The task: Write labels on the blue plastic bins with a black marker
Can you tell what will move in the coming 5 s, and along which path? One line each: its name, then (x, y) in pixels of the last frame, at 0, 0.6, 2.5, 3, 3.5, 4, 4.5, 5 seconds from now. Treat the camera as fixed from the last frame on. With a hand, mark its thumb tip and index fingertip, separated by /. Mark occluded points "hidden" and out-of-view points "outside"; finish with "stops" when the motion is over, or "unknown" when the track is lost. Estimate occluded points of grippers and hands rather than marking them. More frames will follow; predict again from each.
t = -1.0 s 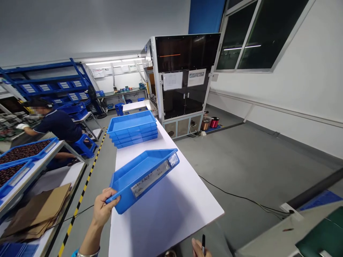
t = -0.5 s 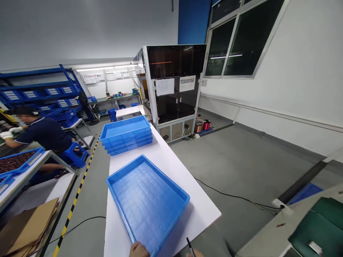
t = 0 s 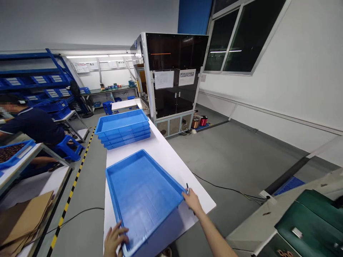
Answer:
blue plastic bin with white label: (144, 198) (153, 198) (174, 199) (175, 202) (177, 214) (187, 224) (190, 215) (189, 221)
black marker: (189, 194) (216, 175) (246, 175) (251, 185) (268, 202) (275, 207) outside outside
left hand: (119, 234)/(123, 236) (92, 210)/(93, 210) unknown
right hand: (184, 191)/(183, 190) (198, 166)/(206, 174) (241, 173)/(226, 168) (246, 181)/(231, 175) (255, 195)/(239, 186) (258, 199)/(242, 189) outside outside

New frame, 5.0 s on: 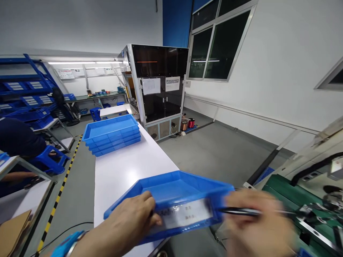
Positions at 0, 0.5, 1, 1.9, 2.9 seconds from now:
blue plastic bin with white label: (170, 202) (166, 194) (163, 190) (164, 189) (163, 187)
black marker: (255, 213) (202, 215) (185, 215) (186, 212) (188, 205)
left hand: (159, 212)/(153, 221) (148, 205)/(148, 209) (144, 208)/(146, 211) (142, 205)/(147, 207) (142, 203)/(146, 206)
right hand: (234, 203)/(224, 213) (184, 209)/(182, 207) (174, 205)/(173, 211) (176, 204)/(174, 209) (178, 197)/(175, 201)

